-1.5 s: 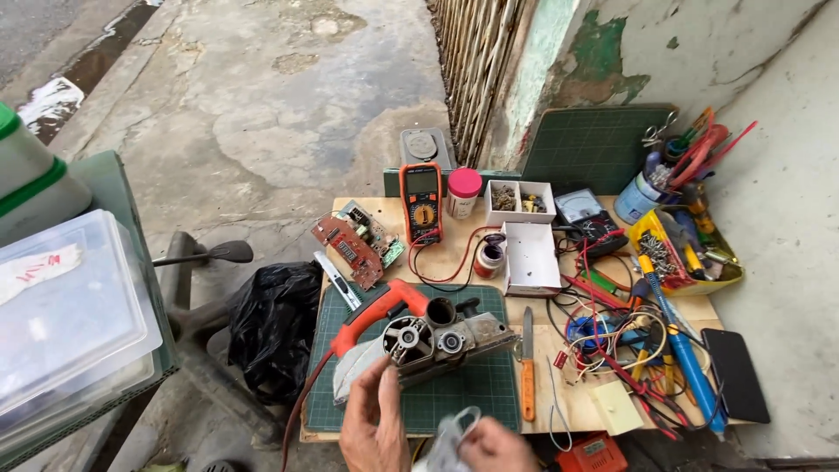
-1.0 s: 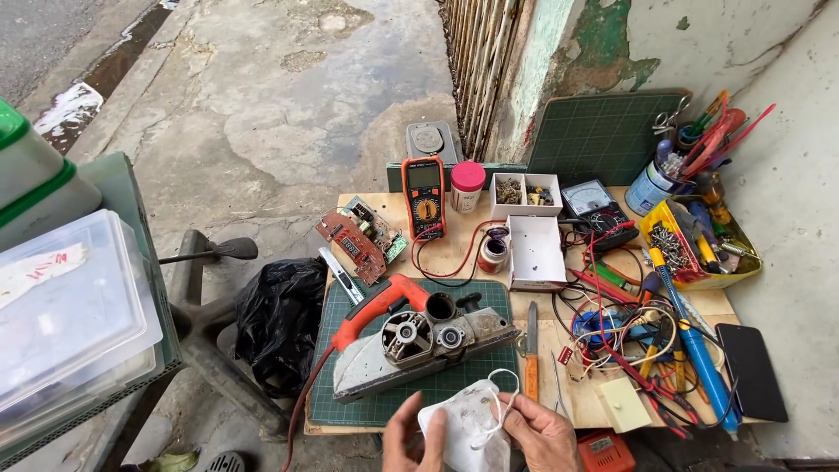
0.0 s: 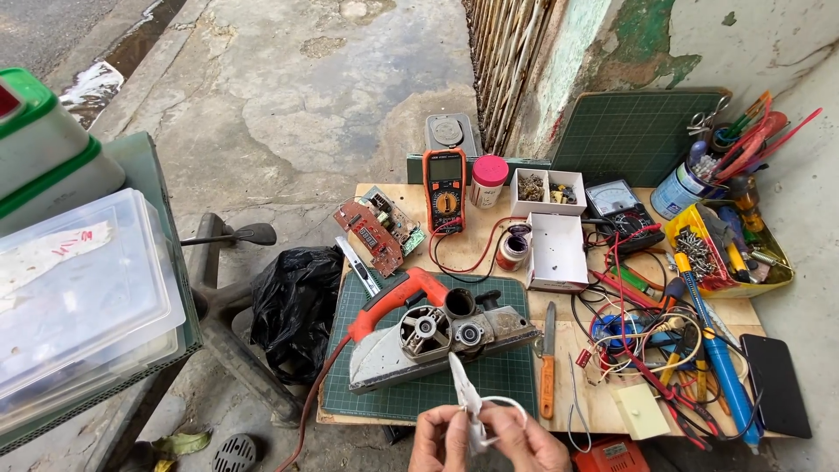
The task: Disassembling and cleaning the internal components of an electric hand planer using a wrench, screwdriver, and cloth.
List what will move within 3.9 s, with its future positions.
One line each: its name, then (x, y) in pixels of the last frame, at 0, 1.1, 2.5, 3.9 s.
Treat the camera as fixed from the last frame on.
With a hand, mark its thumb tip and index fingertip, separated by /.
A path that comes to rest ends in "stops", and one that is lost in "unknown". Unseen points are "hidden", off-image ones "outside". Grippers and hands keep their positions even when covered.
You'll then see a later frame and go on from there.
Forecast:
white cloth face mask: (468, 404) (490, 411) (485, 442) (474, 468)
left hand: (462, 417)/(464, 416) (487, 451)/(490, 414) (465, 435)/(469, 422) outside/(450, 470)
right hand: (491, 417)/(480, 410) (548, 395)/(503, 412) (495, 413)/(489, 400) outside/(473, 447)

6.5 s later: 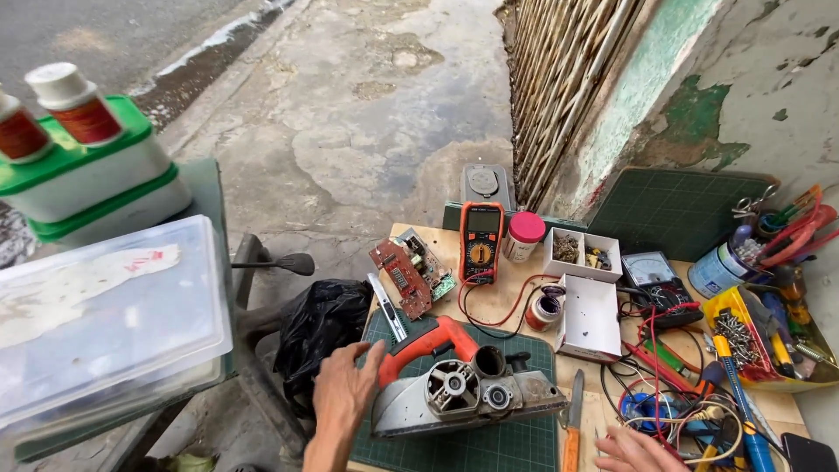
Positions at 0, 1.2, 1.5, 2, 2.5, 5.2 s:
grey electric hand planer with orange handle: (455, 391) (460, 410) stops
green-handled utility knife: (388, 309) (388, 309) (388, 309) (393, 302) (405, 295) hidden
left hand: (381, 339)/(373, 345) (396, 408)/(410, 439) (395, 415)/(416, 440) outside/(337, 464) outside outside
right hand: (627, 444)/(608, 432) (607, 361)/(581, 364) (683, 384)/(654, 359) (375, 335)/(392, 328) (386, 323)/(399, 316) unknown

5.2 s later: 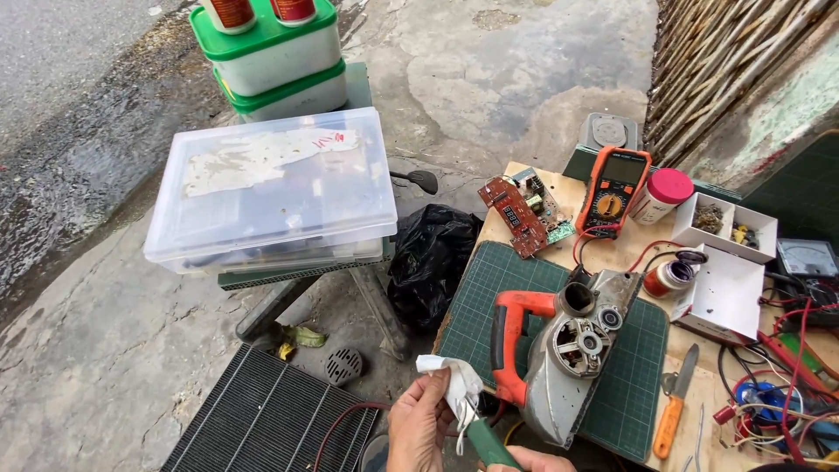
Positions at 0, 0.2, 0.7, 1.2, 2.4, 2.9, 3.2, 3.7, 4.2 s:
white cloth face mask: (455, 384) (423, 370) (450, 380) (475, 391) (459, 387) (456, 402) (486, 416) (489, 398) (491, 407)
green-handled utility knife: hidden hidden hidden (528, 418) hidden (590, 363) (541, 359) (556, 363) (548, 367)
left hand: (446, 369)/(449, 376) (413, 360)/(417, 365) (443, 380)/(444, 363) (465, 393)/(474, 374) (448, 376)/(447, 388) (460, 423)/(466, 390) unknown

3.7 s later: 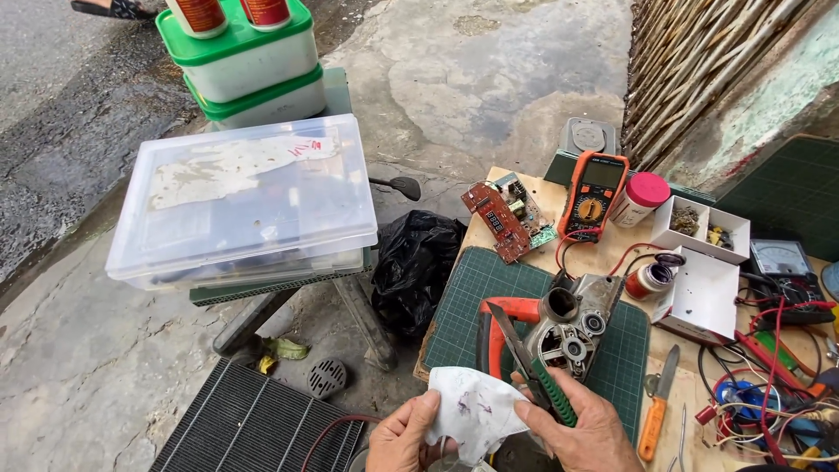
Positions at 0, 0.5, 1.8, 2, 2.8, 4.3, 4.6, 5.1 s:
white cloth face mask: (475, 410) (477, 421) (478, 397) (488, 399) (489, 366) (500, 393) (496, 397) (491, 392)
green-handled utility knife: (540, 371) (533, 376) (560, 362) (550, 361) (538, 366) (571, 365) (546, 367) (551, 366)
left hand: (437, 393)/(449, 398) (439, 405)/(444, 385) (441, 385)/(444, 368) (452, 392)/(456, 374) (490, 405)/(493, 388) (462, 395)/(469, 396) (459, 392)/(466, 395) (444, 387)/(454, 377)
right hand: (520, 401)/(518, 371) (511, 408)/(504, 395) (535, 381)/(528, 376) (527, 387)/(525, 362) (509, 388)/(512, 408) (545, 377)/(539, 369) (518, 387)/(520, 386) (517, 388)/(519, 386)

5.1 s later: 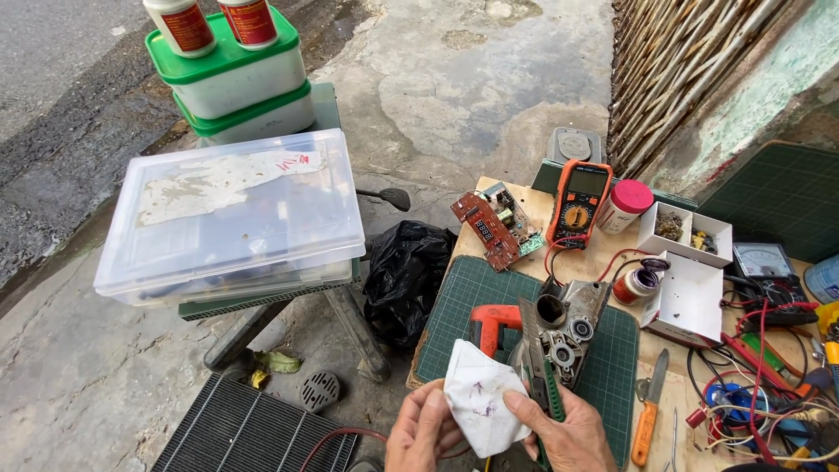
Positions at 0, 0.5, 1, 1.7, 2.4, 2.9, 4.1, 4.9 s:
white cloth face mask: (484, 399) (484, 405) (482, 414) (477, 428) (447, 410) (453, 400) (444, 415) (447, 419)
green-handled utility knife: (543, 371) (534, 371) (511, 372) (516, 398) (486, 402) (512, 367) (492, 377) (486, 394)
left hand: (437, 394)/(447, 384) (460, 406)/(461, 386) (453, 414)/(453, 400) (475, 431)/(466, 408) (446, 426)/(449, 407) (435, 415)/(436, 403) (421, 411)/(425, 402) (445, 409)/(438, 409)
right hand: (510, 394)/(512, 391) (503, 391)/(508, 395) (499, 401)/(488, 371) (506, 427)/(497, 414) (456, 419)/(475, 392) (494, 388)/(494, 394) (469, 401)/(462, 399) (460, 415)/(466, 408)

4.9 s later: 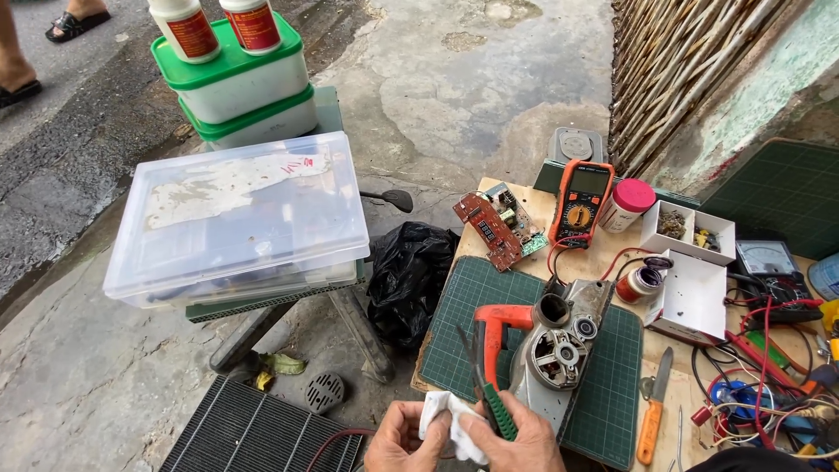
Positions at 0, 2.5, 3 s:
white cloth face mask: (452, 422) (340, 393) (296, 315)
left hand: (450, 413)/(443, 412) (336, 374)/(343, 375) (285, 347)/(250, 354)

